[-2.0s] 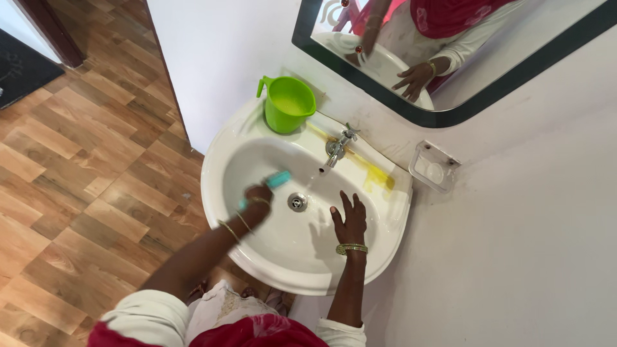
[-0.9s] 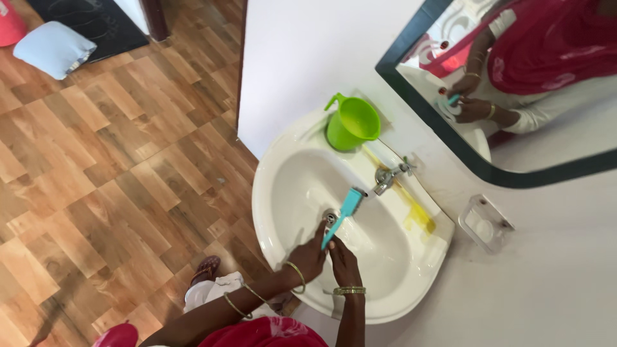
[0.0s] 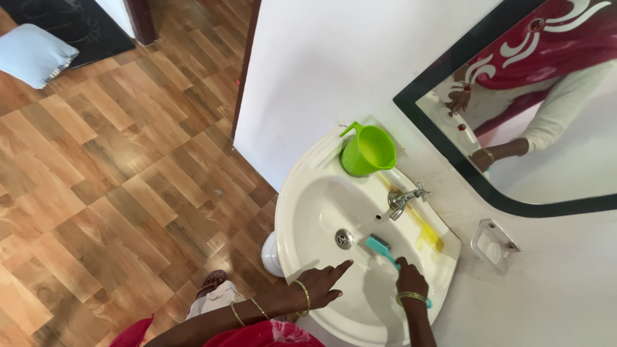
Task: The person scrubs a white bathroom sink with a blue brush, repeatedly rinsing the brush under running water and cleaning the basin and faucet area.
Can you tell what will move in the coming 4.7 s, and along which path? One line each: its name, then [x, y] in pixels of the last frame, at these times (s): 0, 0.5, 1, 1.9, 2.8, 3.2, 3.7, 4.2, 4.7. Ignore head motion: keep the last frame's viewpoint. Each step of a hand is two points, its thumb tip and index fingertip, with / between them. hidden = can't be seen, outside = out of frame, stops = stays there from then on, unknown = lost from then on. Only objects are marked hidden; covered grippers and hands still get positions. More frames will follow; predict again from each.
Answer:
turquoise scrub brush: [394, 262] [370, 318] [347, 274] [360, 254] [326, 268] [370, 267] [314, 227] [316, 258] [360, 262]
left hand: [339, 296]/[349, 259] [343, 287]/[353, 264] [335, 273]/[344, 257] [316, 257]/[327, 242] [309, 249]/[320, 235] [307, 250]/[316, 237] [328, 263]/[337, 249] [334, 266]/[343, 252] [347, 271]/[355, 258]
right hand: [402, 272]/[399, 263] [387, 324]/[384, 313] [356, 287]/[353, 269] [359, 269]/[358, 252] [337, 283]/[331, 267] [365, 277]/[365, 261] [317, 244]/[319, 222] [327, 272]/[320, 260] [370, 269]/[365, 254]

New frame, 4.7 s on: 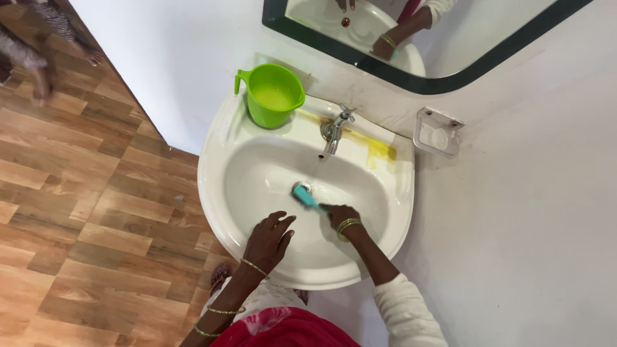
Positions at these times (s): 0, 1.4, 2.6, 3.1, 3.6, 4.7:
turquoise scrub brush: [320, 210] [320, 256] [325, 205] [318, 203] [318, 196] [269, 230]
left hand: [292, 232]/[294, 217] [268, 223]/[271, 206] [251, 217]/[254, 201] [254, 219]/[257, 204] [256, 221]/[257, 204] [266, 224]/[268, 207]
right hand: [332, 211]/[322, 200] [353, 258]/[335, 248] [327, 217]/[317, 205] [325, 210]/[315, 199] [321, 206]/[321, 203] [283, 239]/[271, 225]

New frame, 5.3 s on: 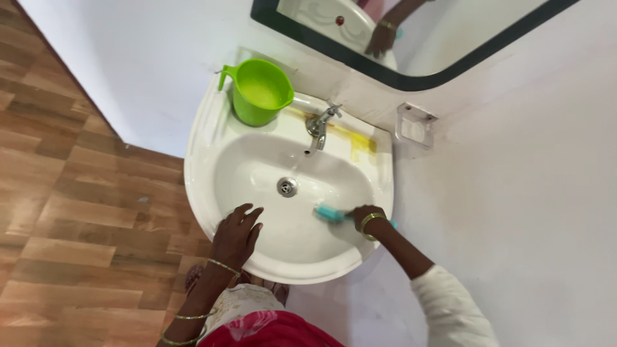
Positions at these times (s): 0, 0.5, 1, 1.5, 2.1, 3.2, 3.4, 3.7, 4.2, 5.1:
turquoise scrub brush: [350, 217] [358, 217] [350, 218] [331, 194] [336, 202] [316, 196] [276, 217] [299, 187] [266, 216] [276, 206]
left hand: [261, 225]/[261, 208] [251, 225]/[253, 207] [239, 226]/[240, 208] [236, 229]/[237, 211] [238, 230]/[241, 212] [244, 232]/[247, 214] [254, 233]/[255, 215] [258, 234]/[258, 217] [237, 221]/[233, 205] [283, 248]/[275, 220]
right hand: [360, 215]/[348, 210] [359, 221]/[350, 211] [344, 239]/[332, 222] [331, 207]/[324, 190] [335, 211]/[329, 194] [320, 208]/[315, 192] [290, 221]/[279, 208] [306, 203]/[298, 183] [283, 223]/[268, 209] [267, 217]/[274, 198]

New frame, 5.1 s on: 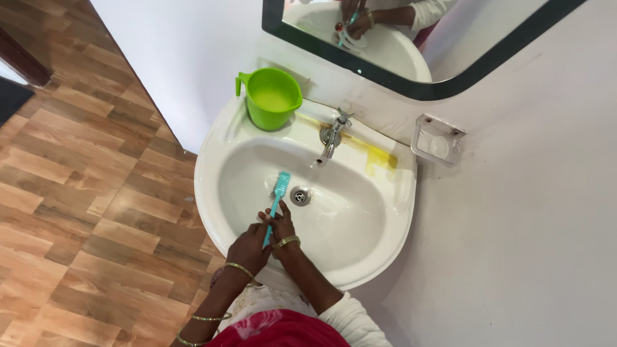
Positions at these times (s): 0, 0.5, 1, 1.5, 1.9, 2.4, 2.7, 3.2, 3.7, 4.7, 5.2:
turquoise scrub brush: [275, 207] [258, 193] [283, 208] [293, 228] [263, 194] [271, 197] [317, 235] [282, 223] [243, 212] [277, 193] [279, 199]
left hand: [268, 248]/[266, 219] [257, 217]/[256, 199] [276, 222]/[276, 216] [293, 235]/[293, 235] [264, 211]/[265, 199] [270, 218]/[270, 208] [307, 243]/[308, 232] [278, 242]/[279, 236] [239, 239]/[251, 231] [274, 209]/[275, 199] [274, 209]/[274, 204]
right hand: [268, 217]/[281, 202] [291, 203]/[298, 193] [344, 193]/[351, 181] [349, 193]/[352, 181] [355, 190]/[356, 179] [330, 194]/[347, 173] [326, 206]/[343, 182] [328, 215]/[341, 193] [307, 221]/[317, 199] [318, 217]/[331, 197] [328, 214]/[336, 196]

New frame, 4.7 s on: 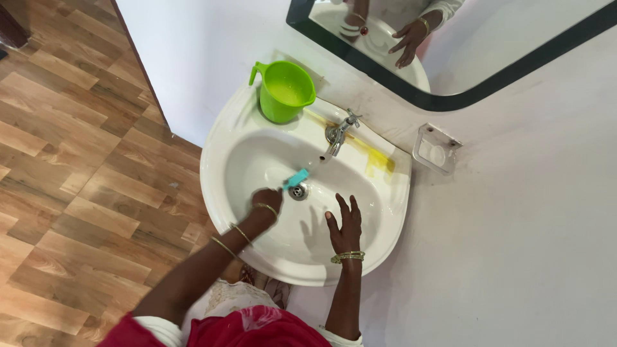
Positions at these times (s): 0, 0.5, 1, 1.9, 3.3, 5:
turquoise scrub brush: [281, 189] [283, 194] [295, 208] [287, 154] [315, 204] [332, 217]
left hand: [278, 204]/[279, 195] [278, 204]/[278, 199] [290, 223]/[292, 213] [285, 160]/[276, 161] [304, 206]/[303, 204] [322, 225]/[324, 219]
right hand: [327, 213]/[339, 195] [336, 211]/[344, 194] [339, 208]/[345, 191] [348, 213]/[352, 198] [364, 217]/[367, 202] [374, 222]/[374, 207]

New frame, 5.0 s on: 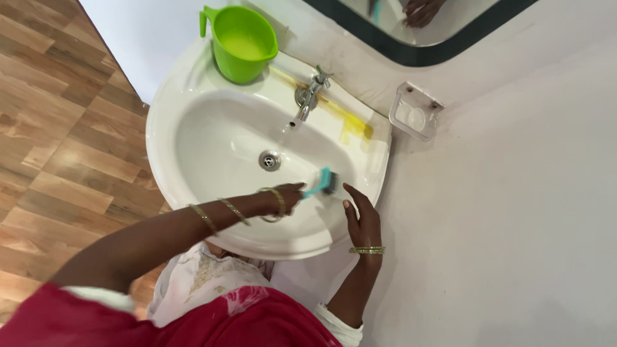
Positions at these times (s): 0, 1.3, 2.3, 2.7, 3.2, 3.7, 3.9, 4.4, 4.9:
turquoise scrub brush: [308, 194] [264, 194] [269, 180] [271, 180] [247, 167] [262, 178] [251, 168] [237, 165] [229, 161]
chrome tap handle: [323, 77] [323, 77] [325, 85] [323, 84] [328, 86] [331, 87] [332, 85] [333, 89] [333, 90]
left hand: [297, 203]/[301, 196] [258, 210]/[258, 206] [262, 203]/[266, 180] [263, 205]/[268, 180] [247, 184]/[247, 169] [262, 200]/[260, 175] [253, 194]/[252, 169] [238, 195]/[238, 168] [230, 199]/[230, 171]
right hand: [345, 198]/[347, 182] [323, 103]/[334, 87] [325, 91]/[326, 81] [326, 90]/[319, 79] [327, 74]/[333, 90] [331, 82]/[334, 86] stops

